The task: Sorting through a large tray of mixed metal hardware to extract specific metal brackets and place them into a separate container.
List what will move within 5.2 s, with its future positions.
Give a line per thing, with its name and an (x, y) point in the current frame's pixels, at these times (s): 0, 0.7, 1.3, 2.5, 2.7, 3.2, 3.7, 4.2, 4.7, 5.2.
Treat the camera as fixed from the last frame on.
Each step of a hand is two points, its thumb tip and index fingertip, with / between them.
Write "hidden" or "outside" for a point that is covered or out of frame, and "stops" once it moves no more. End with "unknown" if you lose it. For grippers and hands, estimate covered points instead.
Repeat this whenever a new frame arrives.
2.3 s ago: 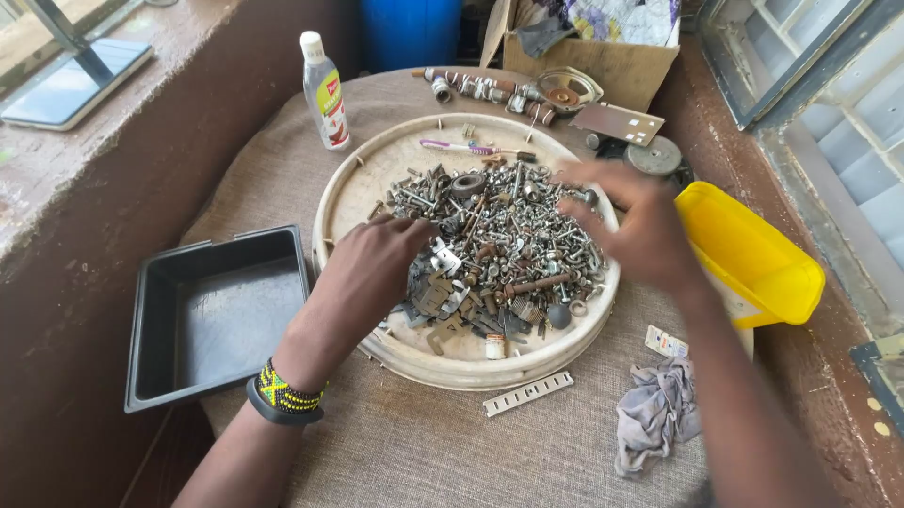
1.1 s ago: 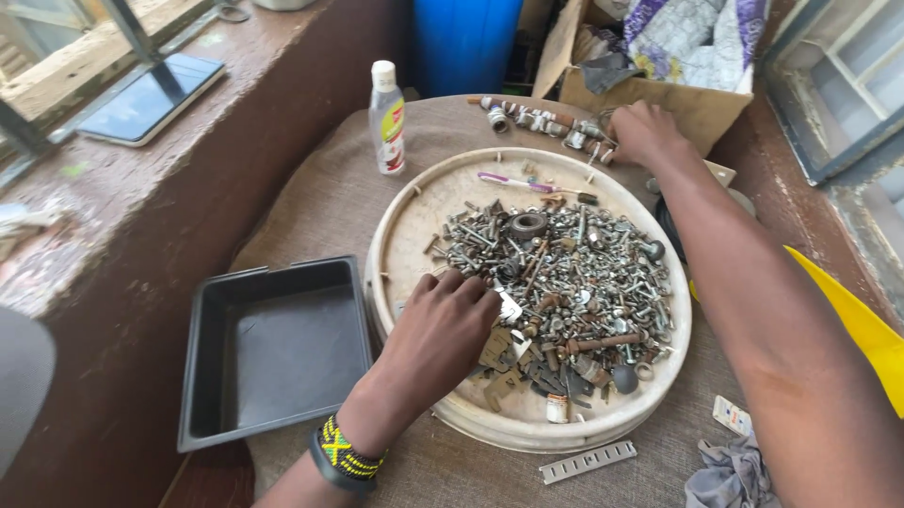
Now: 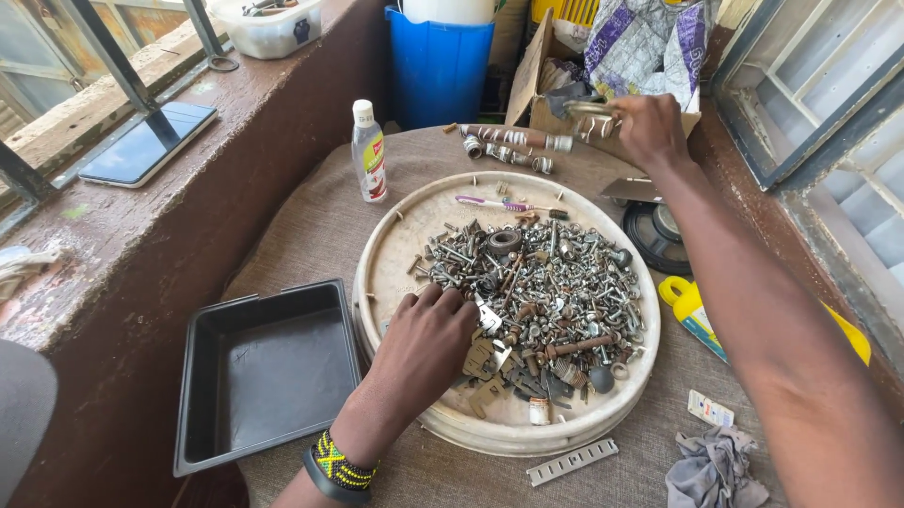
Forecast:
small speaker magnet with brass-coloured frame: (593, 113) (597, 142) (641, 219) (495, 305) (479, 333) (570, 261) (554, 310) (561, 350) (562, 351) (564, 342)
short rusty pipe fitting: hidden hidden (523, 153) (456, 168) (449, 170) stops
left hand: (460, 328)/(464, 329) (525, 286)/(521, 244) (577, 146)/(544, 150) (465, 157)/(470, 176) (456, 132)/(456, 166) (529, 353)/(483, 274) (522, 346)/(498, 307) (539, 379)/(503, 319) (553, 402)/(510, 318) (596, 438)/(573, 370)
right hand: (628, 103)/(604, 106) (627, 145)/(631, 130) (677, 233)/(682, 213) (558, 321)/(520, 311) (536, 339)/(498, 333) (612, 296)/(601, 278) (600, 332)/(587, 314) (607, 381)/(581, 354) (624, 373)/(620, 334) (623, 399)/(610, 358)

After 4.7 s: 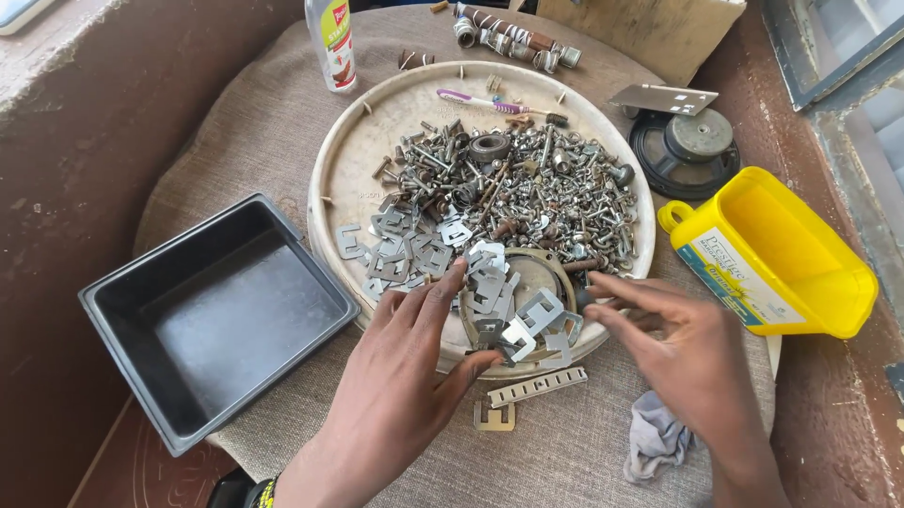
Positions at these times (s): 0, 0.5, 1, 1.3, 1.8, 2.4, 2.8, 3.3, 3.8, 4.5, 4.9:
flat E-shaped metal bracket: (540, 309) (540, 309) (542, 301) (442, 297) (292, 291) stops
flat E-shaped metal bracket: hidden hidden hidden hidden (557, 327) (579, 321) (533, 360) (238, 299) (242, 292) stops
flat E-shaped metal bracket: hidden hidden hidden hidden hidden (567, 460) (567, 460) (566, 474) (519, 435) (240, 305) (240, 305)
flat E-shaped metal bracket: (493, 415) (493, 415) (493, 415) (493, 415) (493, 415) (493, 415) (493, 415) (493, 415) (498, 420) (504, 426) (460, 440)
left hand: (502, 359)/(463, 259) (545, 403)/(527, 327) (551, 373)/(536, 320) (262, 270)/(263, 271) (541, 380)/(543, 329) (575, 387)/(563, 314) (531, 377)/(524, 360) (341, 335)/(365, 317) (542, 453)/(529, 409) (505, 448)/(489, 423) (468, 450)/(463, 439)
right hand: (593, 324)/(597, 279) (585, 357)/(578, 310) (570, 344)/(558, 325) (591, 333)/(585, 307) (573, 349)/(564, 330) (608, 313)/(604, 305) (558, 362)/(553, 345) (561, 501)/(573, 493) (554, 436)/(540, 413) (510, 439)/(512, 410) (494, 471)/(496, 434)

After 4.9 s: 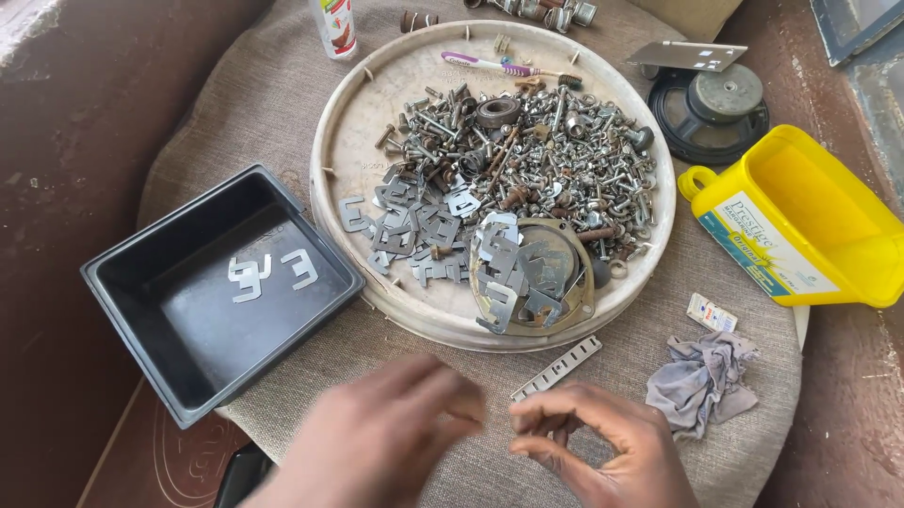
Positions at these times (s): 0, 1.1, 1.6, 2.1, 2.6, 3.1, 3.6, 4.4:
flat E-shaped metal bracket: (473, 418) (262, 249) (262, 249) (262, 249) (262, 249) (262, 249) hidden hidden
flat E-shaped metal bracket: (544, 301) (577, 329) (391, 319) (243, 312) stops
left hand: (481, 427)/(475, 417) (590, 365)/(582, 300) (341, 252)/(311, 211) (530, 309)/(544, 304) (487, 288)/(491, 275) (452, 328)/(454, 293) (449, 309)/(455, 296) (535, 344)/(526, 317)
right hand: (508, 448)/(510, 412) (602, 341)/(605, 317) (552, 328)/(575, 281) (592, 318)/(574, 279) (625, 311)/(601, 306) (628, 326)/(601, 306) (600, 326)/(593, 307) (605, 328)/(611, 315)

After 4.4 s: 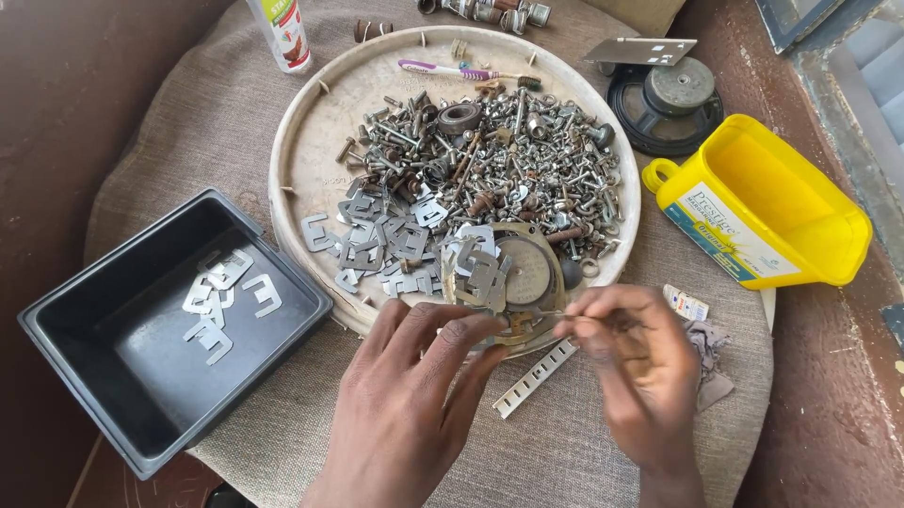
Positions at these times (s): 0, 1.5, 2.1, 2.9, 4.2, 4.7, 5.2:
small speaker magnet with brass-coloured frame: (508, 277) (504, 278) (511, 290) (505, 332) (495, 342) stops
left hand: (509, 353)/(498, 326) (479, 359)/(452, 367) (268, 274)/(230, 248) (463, 268)/(482, 245) (352, 273)/(439, 219) (468, 278)/(510, 272) (471, 287)/(505, 258)
right hand: (580, 329)/(585, 315) (496, 354)/(497, 325) (534, 341)/(523, 330) (492, 302)/(495, 255) (498, 321)/(477, 255) (505, 306)/(502, 269) (527, 306)/(528, 267)

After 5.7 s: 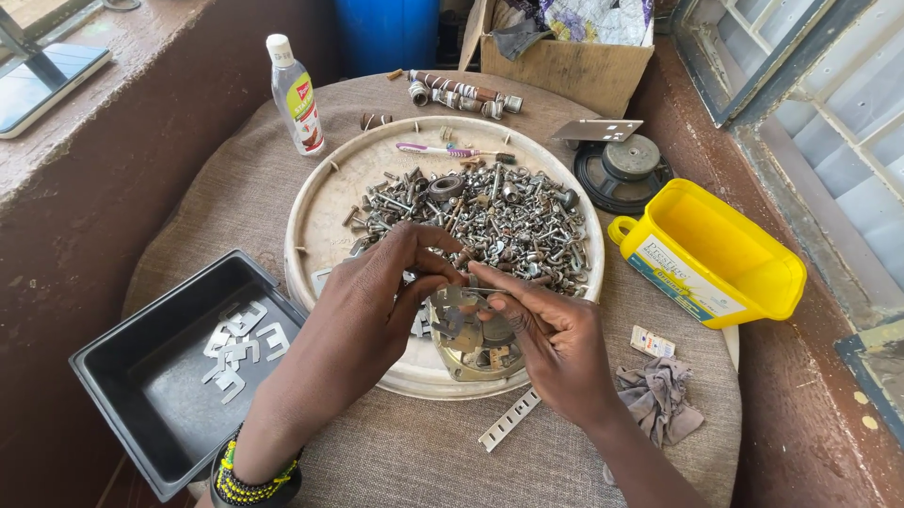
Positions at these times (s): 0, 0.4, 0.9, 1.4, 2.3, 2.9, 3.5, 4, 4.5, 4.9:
small speaker magnet with brass-coloured frame: (480, 333) (477, 332) (481, 336) (490, 328) (485, 329) (480, 330) (494, 290) stops
large round white tray of hardware: (446, 254) (446, 254) (446, 254) (446, 254) (446, 254) (446, 254) (446, 254) (445, 259) (453, 229) (452, 224)
flat E-shaped metal bracket: hidden hidden (462, 290) (453, 303) (249, 379) stops
left hand: (447, 276)/(453, 250) (438, 277)/(453, 249) (478, 306)/(469, 262) (477, 354)/(468, 282) (451, 293)/(451, 292) (434, 336)/(422, 258) (386, 371)/(380, 274) (401, 374)/(406, 365) (407, 355)/(429, 323) (329, 354)/(269, 352)
right hand: (494, 305)/(478, 267) (487, 303)/(475, 255) (498, 290)/(492, 266) (510, 289)/(509, 263) (502, 299)/(497, 276) (487, 316)/(478, 291) (489, 380)/(505, 243) (532, 375)/(537, 258) (546, 335)/(538, 248) (549, 334)/(535, 255)

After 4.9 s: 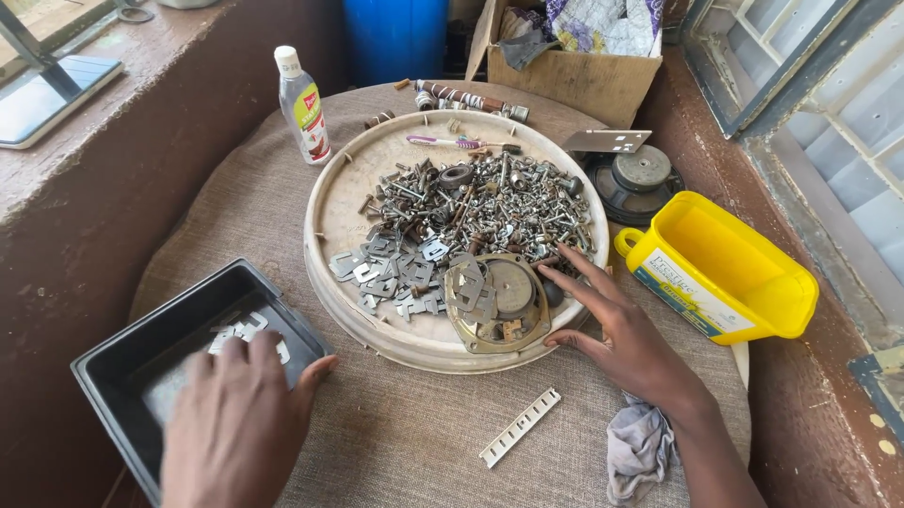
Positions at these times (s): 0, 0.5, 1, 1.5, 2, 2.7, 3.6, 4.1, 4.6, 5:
black rectangular plastic container: (201, 378) (237, 354) stops
left hand: (331, 363)/(272, 359) (410, 345)/(369, 302) (474, 293)/(485, 242) (490, 273)/(481, 247) (484, 240)/(488, 232) (471, 231)/(497, 214) (466, 222)/(477, 208) (293, 267)/(307, 267) (508, 270)/(485, 255) (481, 256)/(476, 235)
right hand: (553, 345)/(540, 266) (553, 348)/(548, 258) (508, 262)/(496, 240) (498, 273)/(479, 250) (496, 259)/(489, 260) (530, 230)/(518, 230) (497, 263)/(491, 238) (514, 251)/(509, 235) (516, 258)/(519, 217) (518, 261)/(526, 234)

